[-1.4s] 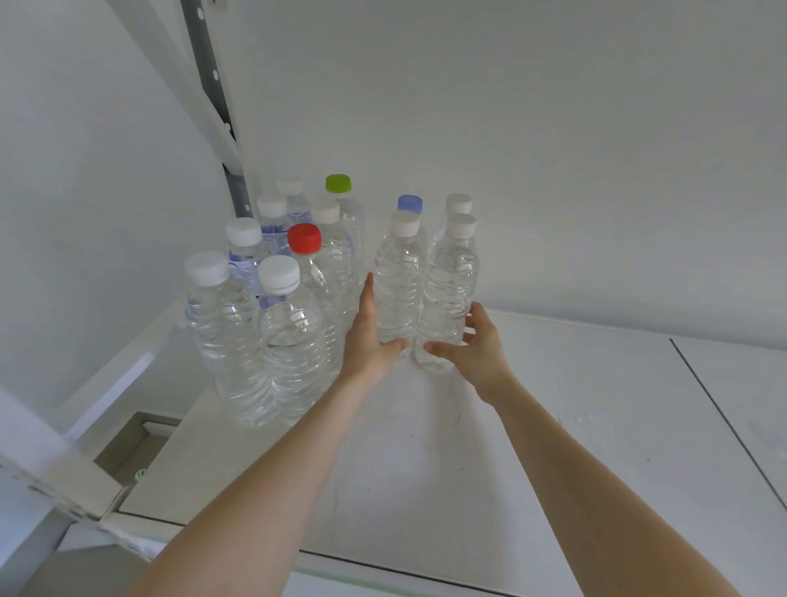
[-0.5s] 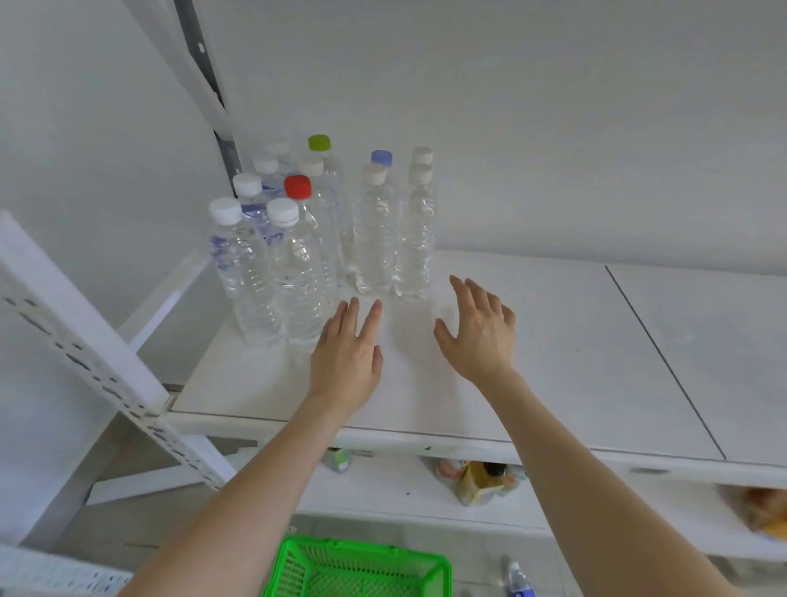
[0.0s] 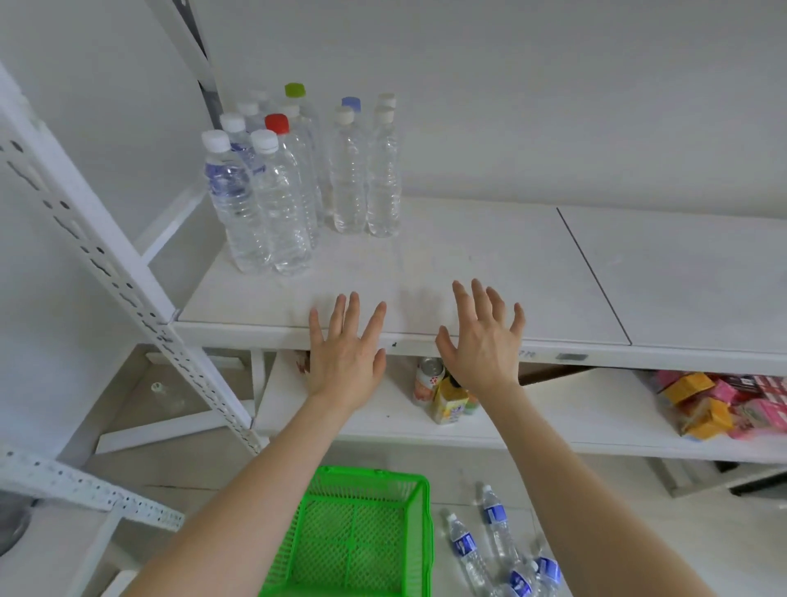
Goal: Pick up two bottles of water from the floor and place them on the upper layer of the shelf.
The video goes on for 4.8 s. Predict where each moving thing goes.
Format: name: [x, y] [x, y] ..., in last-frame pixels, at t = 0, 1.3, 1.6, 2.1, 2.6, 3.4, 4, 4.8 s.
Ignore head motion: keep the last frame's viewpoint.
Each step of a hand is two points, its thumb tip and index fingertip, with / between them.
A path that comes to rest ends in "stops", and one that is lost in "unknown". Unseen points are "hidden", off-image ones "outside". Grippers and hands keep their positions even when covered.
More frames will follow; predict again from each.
blue-label water bottle: [518, 585] [518, 585] [518, 585] [518, 585] [518, 585] [517, 593] outside [602, 578]
blue-label water bottle: [547, 571] [547, 571] [547, 571] [547, 571] [547, 571] [552, 585] [582, 596] [682, 577]
left hand: [380, 348]/[378, 304] outside outside outside/[556, 590] outside/[509, 588] outside/[501, 596] outside outside/[582, 570]
right hand: [444, 329]/[461, 288] outside outside outside/[636, 593] outside/[568, 580] [543, 584]/[556, 575] outside/[586, 581] [661, 585]/[684, 551]

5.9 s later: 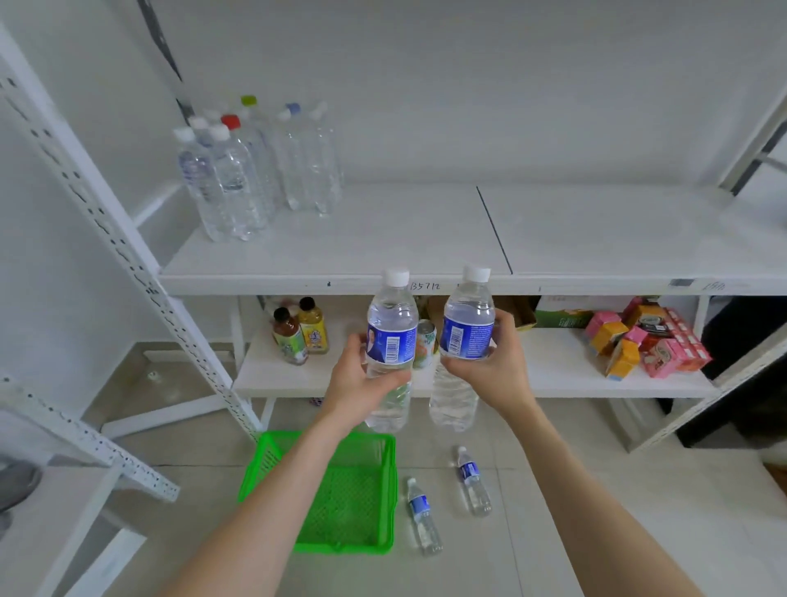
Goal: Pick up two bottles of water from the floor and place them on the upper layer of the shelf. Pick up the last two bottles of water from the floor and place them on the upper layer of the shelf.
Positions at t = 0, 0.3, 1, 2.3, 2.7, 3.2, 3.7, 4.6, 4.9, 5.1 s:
blue-label water bottle: [391, 351] [342, 288] [269, 212] [288, 193] [294, 193] [295, 186] stops
blue-label water bottle: [464, 348] [407, 288] [324, 206] [329, 189] [328, 189] [327, 182] stops
left hand: [412, 372]/[383, 339] [363, 309]/[337, 281] [284, 228]/[265, 203] [301, 230]/[278, 209] [302, 227]/[280, 209] [301, 217]/[279, 200] [302, 216]/[282, 197] [282, 276]/[278, 249] [284, 328]/[282, 297] [294, 379]/[295, 344]
right hand: [442, 360]/[476, 316] [385, 302]/[420, 255] [303, 214]/[335, 176] [311, 221]/[340, 187] [315, 218]/[333, 194] [313, 210]/[329, 186] [314, 208]/[332, 185] [333, 269]/[345, 237] [338, 323]/[352, 287] [348, 377]/[365, 338]

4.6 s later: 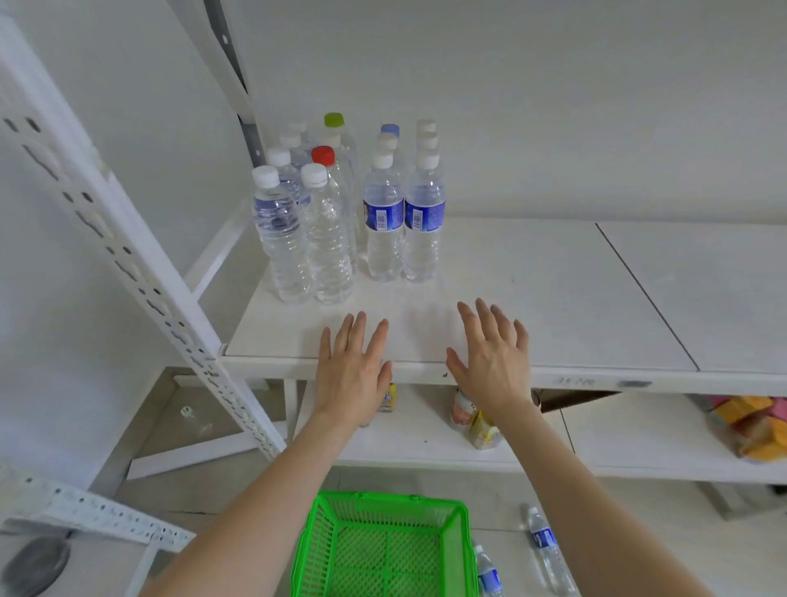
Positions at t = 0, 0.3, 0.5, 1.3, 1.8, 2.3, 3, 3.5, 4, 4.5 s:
blue-label water bottle: [488, 576] [488, 576] [488, 576] [488, 576] [488, 576] [488, 576] [488, 576] [496, 593] [518, 590] [565, 596]
blue-label water bottle: [548, 550] [548, 550] [548, 550] [548, 550] [548, 550] [548, 550] [548, 550] [548, 552] [561, 556] [616, 559]
left hand: [384, 364]/[377, 325] [396, 446]/[391, 399] [419, 532]/[415, 474] outside outside outside/[549, 574] outside/[484, 578] outside/[490, 592] [532, 594]/[511, 585] outside/[552, 587]
right hand: [452, 355]/[468, 311] [471, 443]/[489, 392] [497, 535]/[519, 476] outside outside/[660, 590] [608, 575]/[607, 542] [545, 564]/[554, 539] [541, 556]/[550, 545] [554, 565]/[562, 549] [610, 573]/[614, 547]

